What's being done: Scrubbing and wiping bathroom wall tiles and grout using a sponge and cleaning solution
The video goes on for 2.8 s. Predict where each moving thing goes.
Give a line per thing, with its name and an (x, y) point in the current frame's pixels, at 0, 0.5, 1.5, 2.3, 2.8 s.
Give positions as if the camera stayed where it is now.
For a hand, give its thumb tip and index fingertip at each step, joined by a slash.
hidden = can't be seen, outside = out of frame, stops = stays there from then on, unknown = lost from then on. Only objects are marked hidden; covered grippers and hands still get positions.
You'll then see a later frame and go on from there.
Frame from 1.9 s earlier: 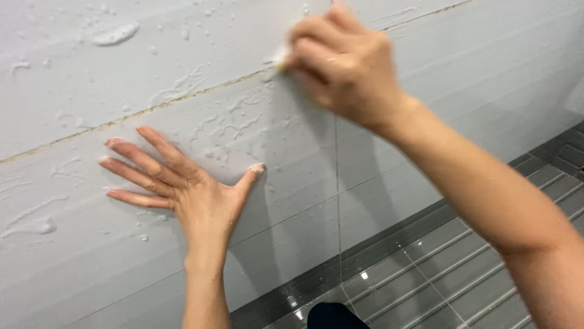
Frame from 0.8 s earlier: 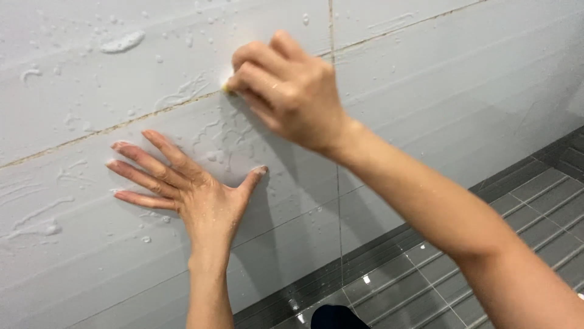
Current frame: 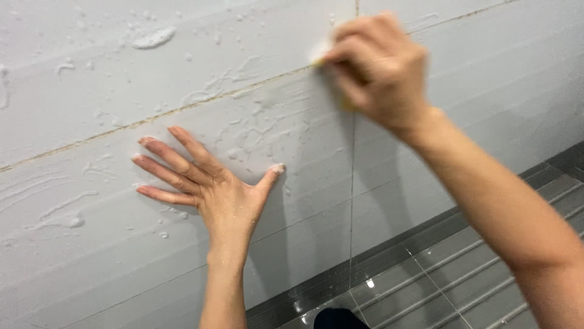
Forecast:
yellow sponge: (339, 77) (263, 86) (250, 92) (368, 119) (464, 52)
left hand: (292, 163)/(172, 133) (294, 161)/(171, 133) (295, 159)/(187, 132) (297, 159)/(181, 133) (295, 167)/(175, 149)
right hand: (324, 54)/(333, 57) (246, 74)/(260, 80) (240, 78)/(244, 85) (366, 98)/(366, 104) (471, 24)/(472, 29)

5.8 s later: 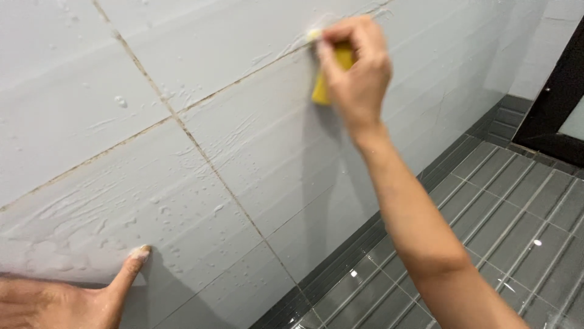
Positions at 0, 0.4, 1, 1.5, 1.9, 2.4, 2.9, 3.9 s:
yellow sponge: (330, 68) (331, 61) (270, 104) (266, 103) (285, 102) (129, 59) outside hidden
right hand: (323, 40)/(327, 41) (325, 35)/(328, 34) (251, 76)/(258, 79) (251, 79)/(251, 79) (282, 77)/(280, 73) outside (133, 29)/outside outside

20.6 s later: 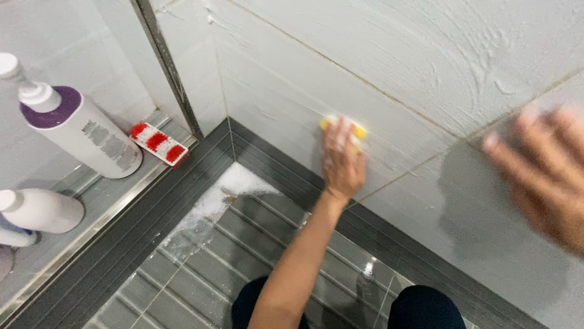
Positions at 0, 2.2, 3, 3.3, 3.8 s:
yellow sponge: (344, 129) (350, 154) (231, 80) (242, 114) (408, 163)
left hand: (361, 152)/(349, 126) (359, 174)/(355, 155) (247, 96)/(224, 83) (258, 119)/(233, 112) (405, 181)/(413, 160)
right hand: (514, 175)/(491, 147) (539, 208)/(520, 174) unknown

